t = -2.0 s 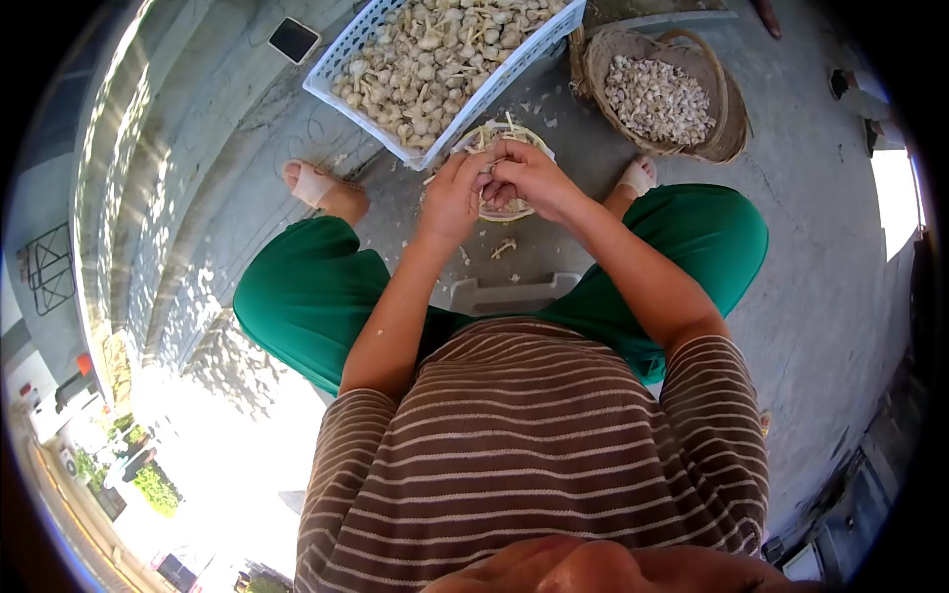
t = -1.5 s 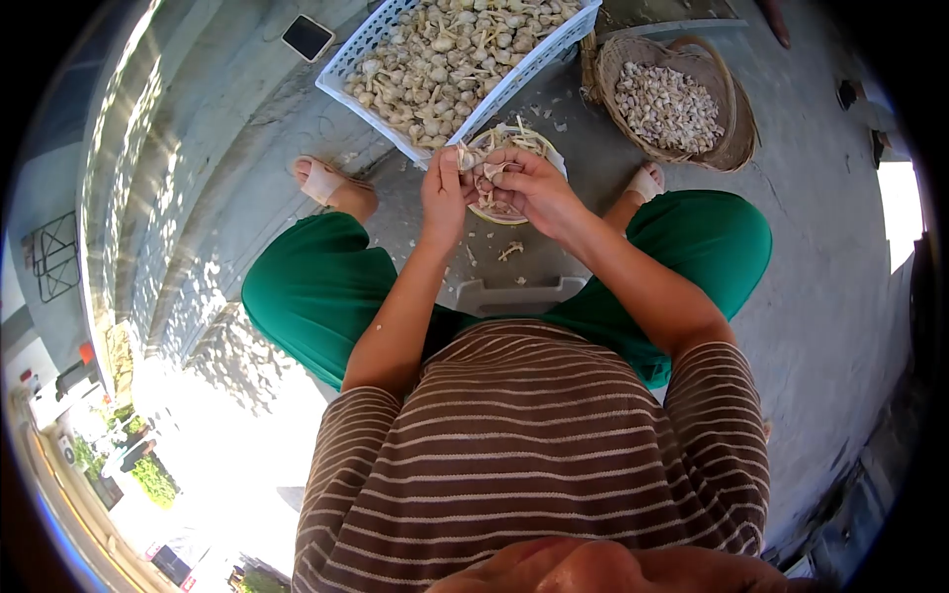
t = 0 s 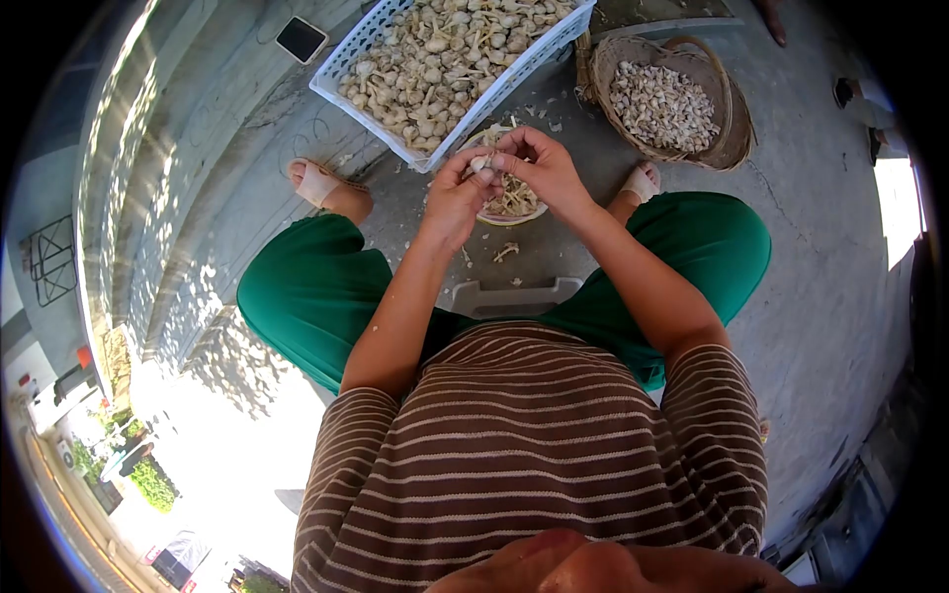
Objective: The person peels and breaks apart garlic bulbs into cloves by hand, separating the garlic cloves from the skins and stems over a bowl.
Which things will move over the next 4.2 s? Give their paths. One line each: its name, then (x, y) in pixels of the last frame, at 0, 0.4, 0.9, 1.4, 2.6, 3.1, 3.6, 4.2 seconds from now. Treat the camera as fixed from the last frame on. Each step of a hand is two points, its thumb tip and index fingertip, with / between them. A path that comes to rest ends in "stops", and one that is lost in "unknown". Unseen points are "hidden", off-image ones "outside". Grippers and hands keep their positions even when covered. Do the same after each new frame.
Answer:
left hand: (490, 171)/(490, 149) (481, 164)/(491, 159) (463, 155)/(476, 153) (476, 161)/(482, 158) (479, 160)/(485, 162) (469, 165)/(476, 161) (485, 162)/(489, 166) (471, 154)/(481, 155)

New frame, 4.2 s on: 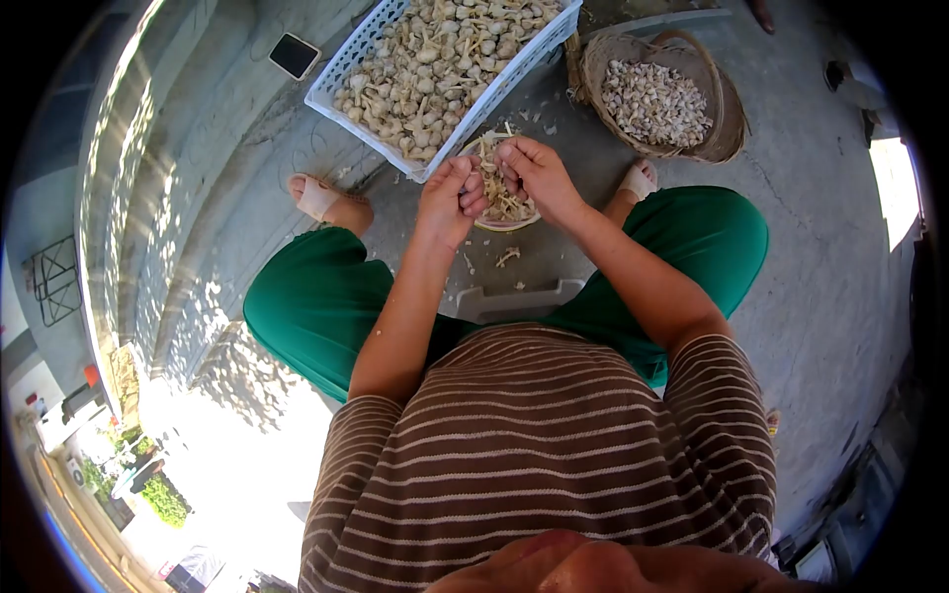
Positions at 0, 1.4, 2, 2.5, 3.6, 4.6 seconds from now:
garlic bulb: (491, 163) (507, 162) (518, 149) (509, 165) (560, 157) (500, 148)
left hand: (466, 163)/(475, 163) (488, 153)/(505, 158) (505, 149)/(510, 134) (489, 151)/(505, 145) (482, 122)/(488, 121) (443, 125)/(437, 112)
right hand: (500, 154)/(496, 168) (515, 150)/(508, 153) (537, 133)/(534, 146) (525, 153)/(519, 162) (569, 140)/(560, 134) (506, 131)/(491, 134)

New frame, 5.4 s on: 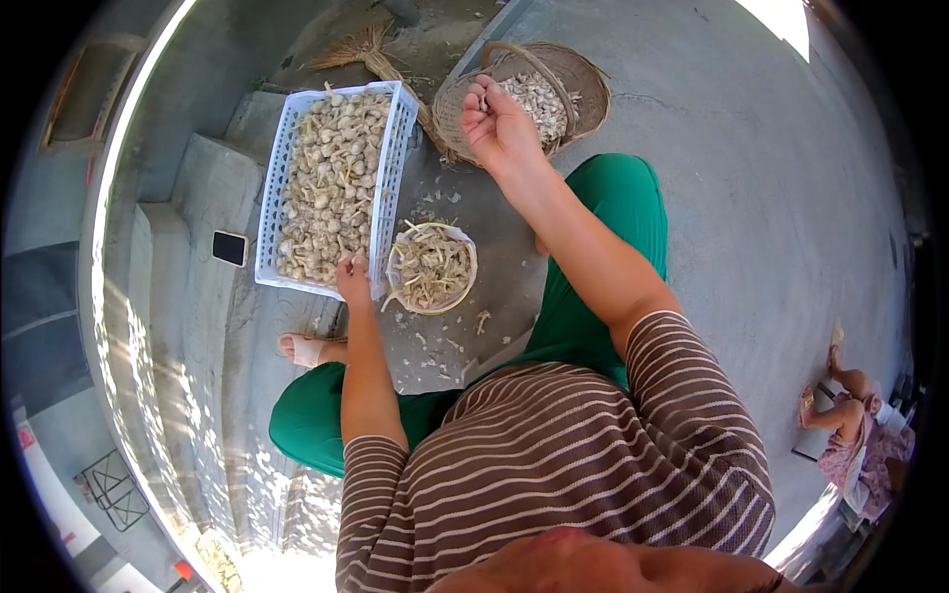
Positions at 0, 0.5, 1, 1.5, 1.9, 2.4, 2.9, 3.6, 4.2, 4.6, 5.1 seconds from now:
garlic bulb: (483, 102) (534, 83) (556, 65) (517, 75) hidden hidden hidden hidden hidden hidden hidden
garlic bulb: (353, 259) (355, 271) (358, 265) (357, 255) (364, 280) (369, 300) (365, 286) (359, 290) (360, 271) (365, 271) (378, 280)
left hand: (359, 258)/(356, 255) (356, 264)/(355, 263) (352, 260)/(355, 260) (354, 247)/(359, 249) (351, 282)/(365, 281) (356, 299)/(362, 292) (368, 290)/(367, 288) (357, 297)/(360, 293) (346, 281)/(354, 279) (340, 280)/(355, 280) (367, 272)/(377, 272)
right hand: (498, 85)/(480, 81) (587, 75)/(535, 60) (612, 67)/(553, 40) (531, 53)/(514, 44) (444, 139)/(431, 139) (429, 205)/(426, 206) (370, 271)/(367, 273) (362, 298)/(360, 289) (364, 263)/(358, 269) (366, 265)/(360, 266) (379, 276)/(368, 271)

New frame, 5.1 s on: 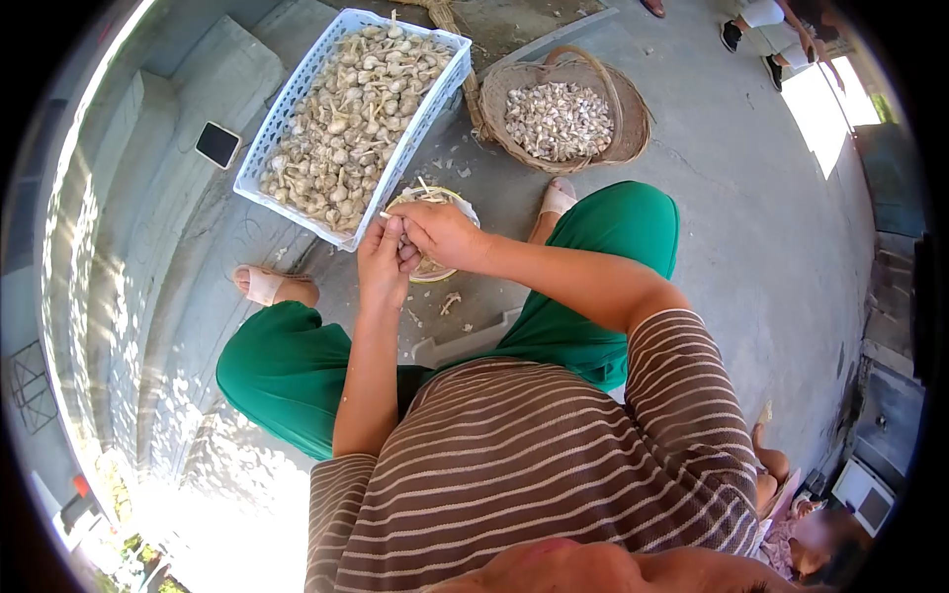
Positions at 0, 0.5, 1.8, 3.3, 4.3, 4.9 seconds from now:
left hand: (392, 217)/(401, 221) (393, 223)/(400, 222) (384, 217)/(390, 215) (379, 217)/(392, 220) (355, 218)/(385, 202) (402, 227)/(405, 218)

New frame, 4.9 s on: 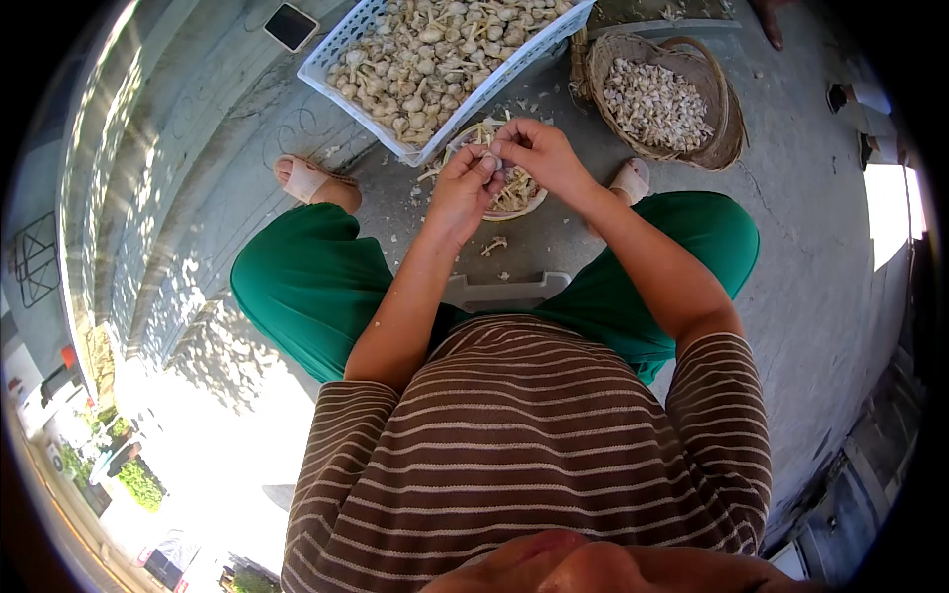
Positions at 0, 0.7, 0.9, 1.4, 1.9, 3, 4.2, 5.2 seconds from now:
garlic bulb: hidden hidden hidden hidden hidden hidden (456, 78) (476, 192)
left hand: (490, 158)/(495, 149) (487, 154)/(497, 153) (476, 148)/(481, 148) (471, 148)/(474, 151) (473, 146)/(493, 156) (472, 144)/(483, 137) (447, 133)/(450, 125) (455, 175)/(470, 185)
right hand: (496, 148)/(498, 146) (529, 114)/(519, 118) (500, 140)/(502, 134) (498, 149)/(497, 149) (500, 144)/(493, 140) (585, 95)/(582, 84) (464, 54)/(464, 56) (476, 174)/(482, 181)

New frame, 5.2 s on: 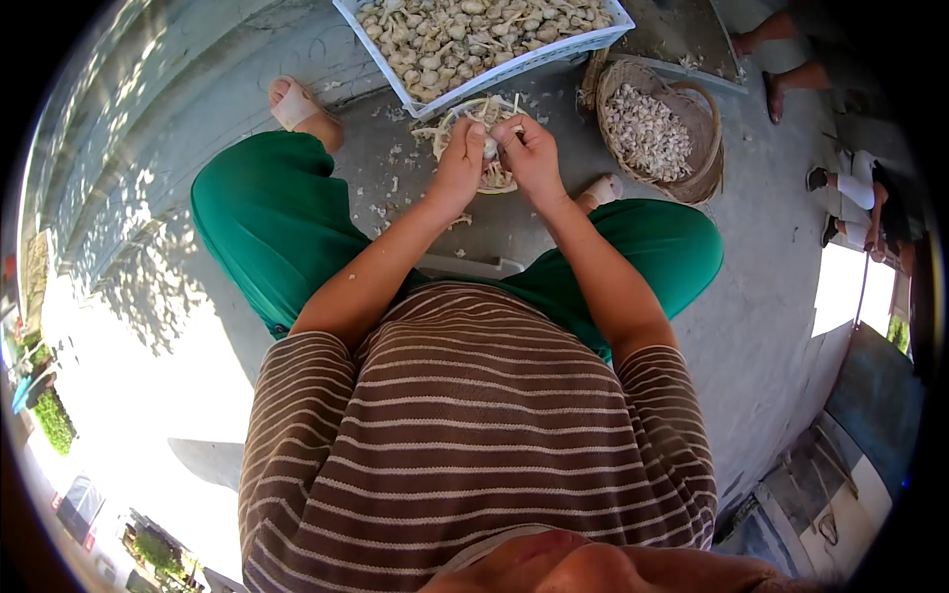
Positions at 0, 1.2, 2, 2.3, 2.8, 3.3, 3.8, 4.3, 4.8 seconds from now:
garlic bulb: (489, 145) (484, 117) (490, 124) (493, 126) (483, 126) (486, 129) (490, 132) (489, 139) (489, 128)
left hand: (476, 124)/(484, 138) (481, 129)/(480, 105) (489, 133)/(487, 112) (489, 134)/(490, 115) (489, 139)/(488, 111) (486, 141)/(488, 114) (483, 140)/(499, 118) (479, 131)/(494, 121) (487, 130)/(486, 119)
right hand: (495, 129)/(497, 138) (492, 122)/(485, 112) (506, 122)/(496, 113) (504, 129)/(500, 122) stops

